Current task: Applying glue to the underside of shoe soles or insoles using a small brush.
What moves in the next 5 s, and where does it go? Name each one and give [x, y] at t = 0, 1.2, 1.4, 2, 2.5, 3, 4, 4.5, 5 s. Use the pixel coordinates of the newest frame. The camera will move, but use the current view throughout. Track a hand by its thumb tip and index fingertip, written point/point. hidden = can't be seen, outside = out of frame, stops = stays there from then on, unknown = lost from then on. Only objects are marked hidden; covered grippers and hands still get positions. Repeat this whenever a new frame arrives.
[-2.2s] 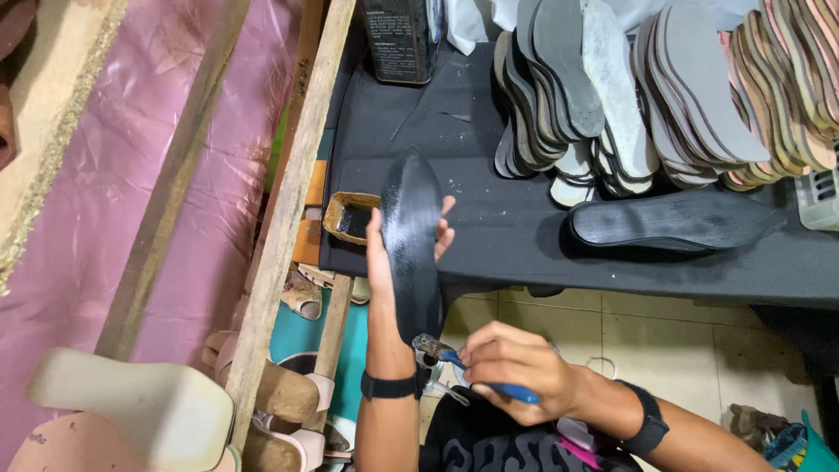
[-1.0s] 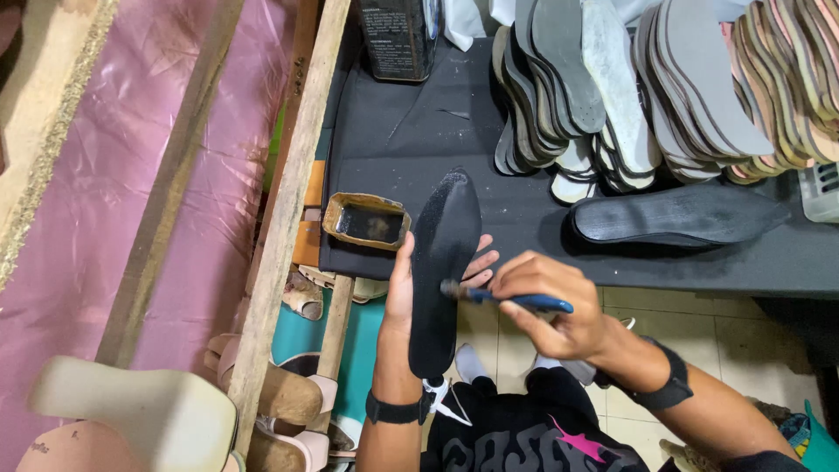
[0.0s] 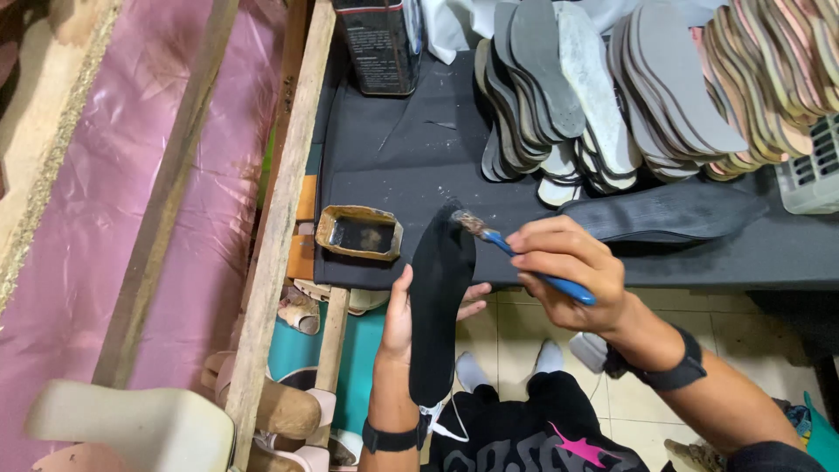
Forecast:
black shoe sole: [437, 302] [450, 295] [448, 296] [456, 309] [462, 317] [500, 330] [592, 335] [625, 340] [629, 332]
blue-handled glue brush: [522, 256] [509, 295] [511, 313] [534, 286] [527, 289] [600, 279] [696, 298] [747, 272] [748, 302]
left hand: [405, 263]/[460, 256] [416, 252]/[461, 243] [415, 253]/[461, 244] [428, 265]/[474, 261] [434, 272]/[476, 270] [475, 285]/[521, 284] [565, 289]/[603, 281] [596, 295]/[632, 289] [598, 287]/[637, 284]
right hand: [518, 264]/[521, 253] [514, 311]/[497, 297] [509, 334]/[505, 325] [533, 296]/[534, 290] [525, 305]/[518, 293] [600, 284]/[597, 278] [708, 332]/[702, 301] [753, 274]/[757, 266] [754, 309]/[753, 303]

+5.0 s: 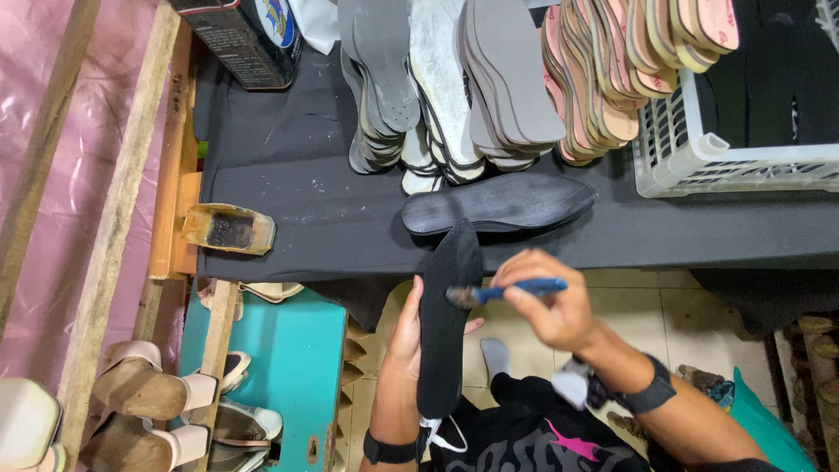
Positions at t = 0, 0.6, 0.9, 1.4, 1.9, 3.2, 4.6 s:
black shoe sole: [444, 319] [384, 297] [342, 300] [254, 282] [228, 279] [232, 309] [738, 294]
blue-handled glue brush: [506, 290] [408, 402] [358, 308] [265, 387] [230, 382] [193, 206] hidden
left hand: [415, 275]/[459, 271] [342, 260]/[392, 249] [291, 272]/[344, 258] [190, 260]/[238, 238] [165, 256]/[211, 236] [163, 281]/[210, 260] [768, 218]/[816, 239]
right hand: [507, 296]/[502, 291] [414, 426]/[403, 411] [351, 323]/[347, 310] [272, 407]/[259, 399] [243, 401]/[228, 394] [256, 281]/[215, 251] outside

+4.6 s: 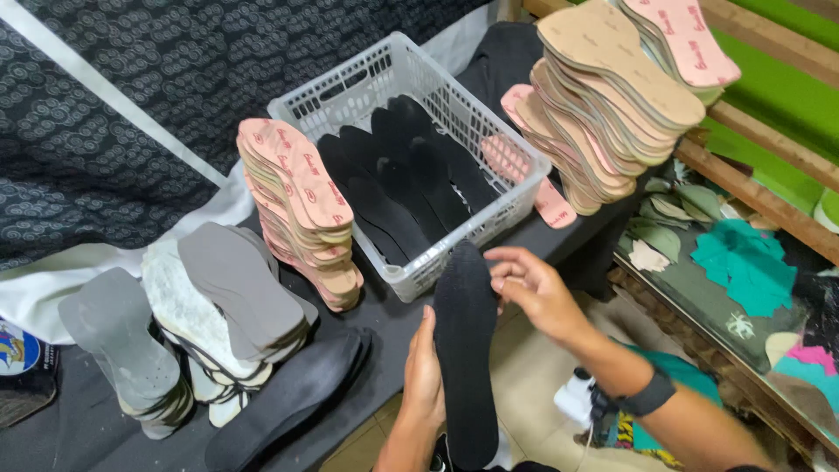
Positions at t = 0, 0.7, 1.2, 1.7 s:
black shoe sole: [467, 354] [446, 66] [441, 108] [467, 162]
left hand: [426, 309]/[467, 300] [393, 249]/[414, 232] [391, 244]/[413, 236] [389, 250]/[410, 240]
right hand: [500, 282]/[490, 258] [457, 4]/[451, 1] [432, 67]/[436, 63] [456, 103]/[451, 97]

